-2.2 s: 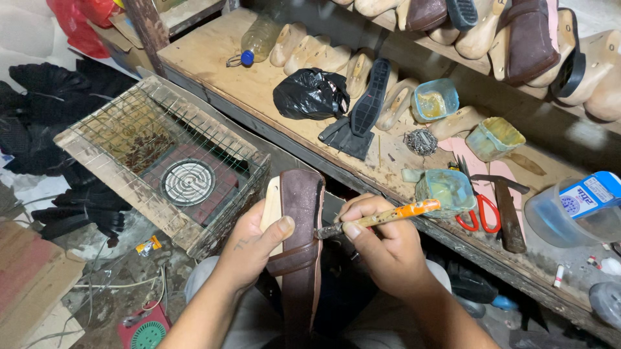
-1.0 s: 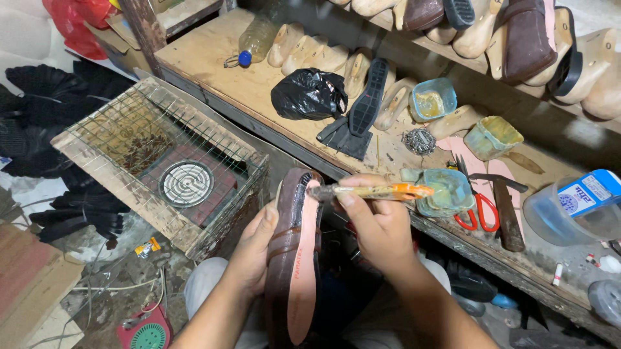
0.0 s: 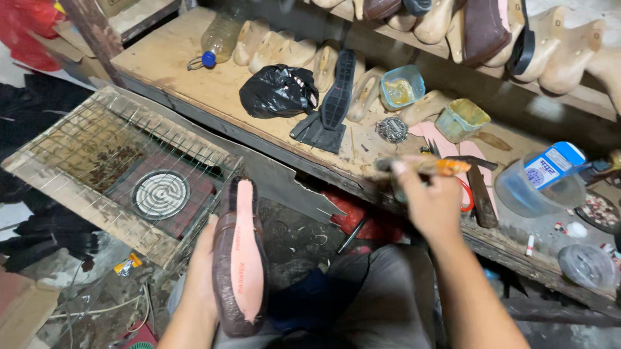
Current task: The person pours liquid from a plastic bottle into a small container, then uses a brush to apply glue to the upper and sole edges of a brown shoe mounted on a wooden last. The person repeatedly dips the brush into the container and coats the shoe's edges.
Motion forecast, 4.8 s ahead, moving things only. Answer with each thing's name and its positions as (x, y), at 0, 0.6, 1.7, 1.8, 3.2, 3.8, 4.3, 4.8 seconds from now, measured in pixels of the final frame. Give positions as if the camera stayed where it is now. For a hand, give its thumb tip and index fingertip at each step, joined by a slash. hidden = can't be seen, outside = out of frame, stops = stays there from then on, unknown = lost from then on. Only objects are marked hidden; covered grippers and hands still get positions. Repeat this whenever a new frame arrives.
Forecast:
brown leather shoe on wooden last: (240, 255) (241, 250) (279, 243) (282, 239) (273, 239) stops
orange-tipped glue brush: (425, 167) (439, 160) (388, 198) (377, 201) (357, 243) (370, 225) (367, 230) (364, 231)
left hand: (212, 215)/(245, 222) (216, 217)/(250, 221) (254, 226)/(267, 207) (257, 227)/(267, 205) (259, 241)/(248, 199) (266, 253)/(244, 195) (265, 250)/(247, 198) (263, 241)/(251, 200)
right hand: (401, 175)/(403, 171) (422, 167)/(433, 161) (385, 200)/(374, 198) (366, 206)/(358, 199) (330, 249)/(329, 230) (345, 234)/(339, 220) (340, 238)/(334, 226) (336, 237)/(332, 222)

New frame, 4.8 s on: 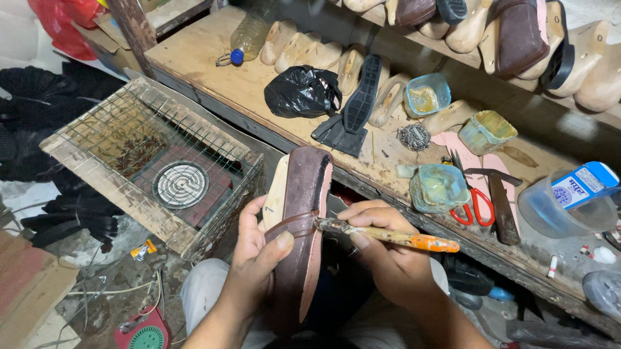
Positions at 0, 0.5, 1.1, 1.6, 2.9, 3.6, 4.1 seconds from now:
orange-tipped glue brush: (386, 235) (389, 230) (380, 243) (379, 246) (384, 237) (373, 255) (377, 249)
left hand: (285, 236)/(274, 195) (287, 236)/(276, 194) (286, 227)/(274, 198) (285, 225)/(271, 197) (282, 227)/(267, 195) (286, 225)/(264, 191) (285, 222)/(271, 190)
right hand: (357, 238)/(355, 223) (361, 233)/(360, 218) (350, 241)/(352, 225) (348, 241)/(349, 225) (354, 236)/(354, 223) (344, 253)/(348, 233) (348, 247)/(353, 226)

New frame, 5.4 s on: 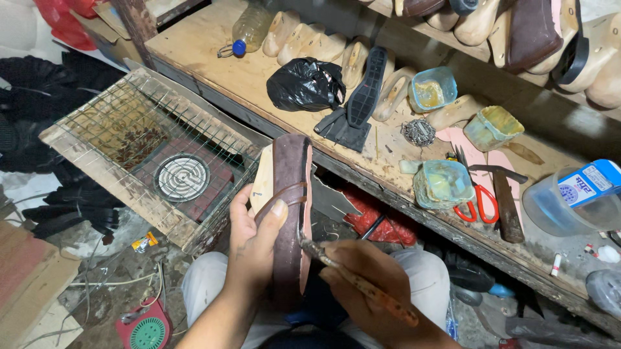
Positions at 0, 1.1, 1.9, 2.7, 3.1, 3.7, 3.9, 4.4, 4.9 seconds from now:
brown leather shoe on wooden last: (287, 215) (301, 214) (293, 213) (296, 215) (295, 216) (289, 215) (288, 217) (286, 218) (281, 217)
orange-tipped glue brush: (359, 282) (388, 235) (375, 254) (382, 249) (376, 256) (366, 268) (372, 263) (364, 254) (358, 264)
left hand: (277, 207)/(262, 184) (292, 223)/(271, 176) (287, 216)/(260, 178) (290, 219)/(267, 179) (289, 215)/(265, 179) (282, 207)/(258, 181) (280, 206)/(254, 183) (277, 204)/(255, 182) (272, 199)/(260, 183)
right hand: (330, 276)/(335, 255) (360, 233)/(361, 216) (345, 253)/(349, 233) (351, 249)/(357, 227) (346, 256)/(349, 234) (337, 269)/(339, 247) (340, 265)/(340, 246) (336, 254)/(334, 234) (328, 267)/(329, 246)

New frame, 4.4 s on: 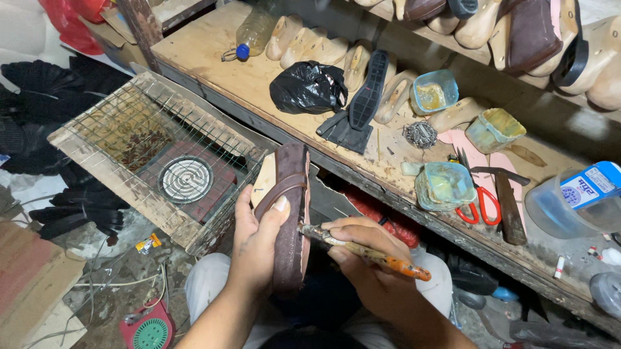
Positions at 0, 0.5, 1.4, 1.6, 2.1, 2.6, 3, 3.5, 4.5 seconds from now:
brown leather shoe on wooden last: (288, 217) (284, 217) (282, 209) (282, 213) (227, 191) (228, 208) (244, 212) (297, 219) (293, 216)
orange-tipped glue brush: (365, 252) (359, 263) (359, 238) (384, 220) (507, 156) (471, 167) (497, 175) (424, 202) (386, 223)
left hand: (279, 203)/(258, 182) (274, 199)/(263, 183) (267, 188)/(258, 175) (259, 187)/(256, 168) (184, 220)/(244, 191) (248, 234)/(256, 205) (272, 236)/(269, 202) (298, 217)/(282, 174) (310, 237)/(278, 192)
right hand: (337, 253)/(335, 233) (329, 265)/(330, 244) (331, 240)/(331, 223) (358, 219)/(359, 205) (491, 156)/(493, 156) (452, 176)/(462, 170) (484, 174)/(485, 178) (427, 205)/(409, 201) (367, 229)/(360, 215)

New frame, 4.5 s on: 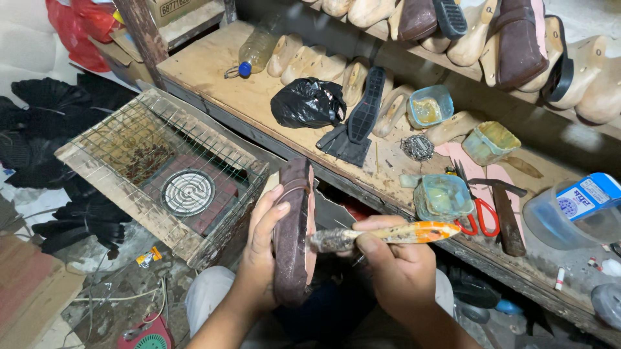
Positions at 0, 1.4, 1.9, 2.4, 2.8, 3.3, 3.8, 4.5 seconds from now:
orange-tipped glue brush: (384, 236) (381, 253) (383, 250) (381, 264) (386, 265) (382, 266) (382, 279) (378, 272)
left hand: (310, 249)/(280, 206) (310, 249)/(283, 204) (313, 248)/(286, 202) (310, 254)/(289, 201) stops
right hand: (365, 242)/(359, 228) (355, 258)/(351, 241) (357, 255)/(353, 239) (353, 270)/(350, 248) (358, 268)/(359, 248) (355, 269)/(353, 249) (356, 281)/(355, 261) (350, 275)/(350, 253)

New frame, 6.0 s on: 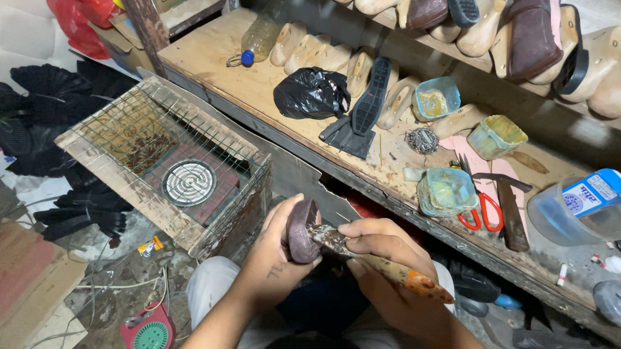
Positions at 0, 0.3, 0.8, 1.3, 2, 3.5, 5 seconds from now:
left hand: (320, 260)/(302, 196) (320, 263)/(302, 197) (322, 265)/(307, 200) (319, 267)/(305, 201) (319, 266)/(316, 212) (320, 267)/(323, 235) (316, 255)/(300, 200)

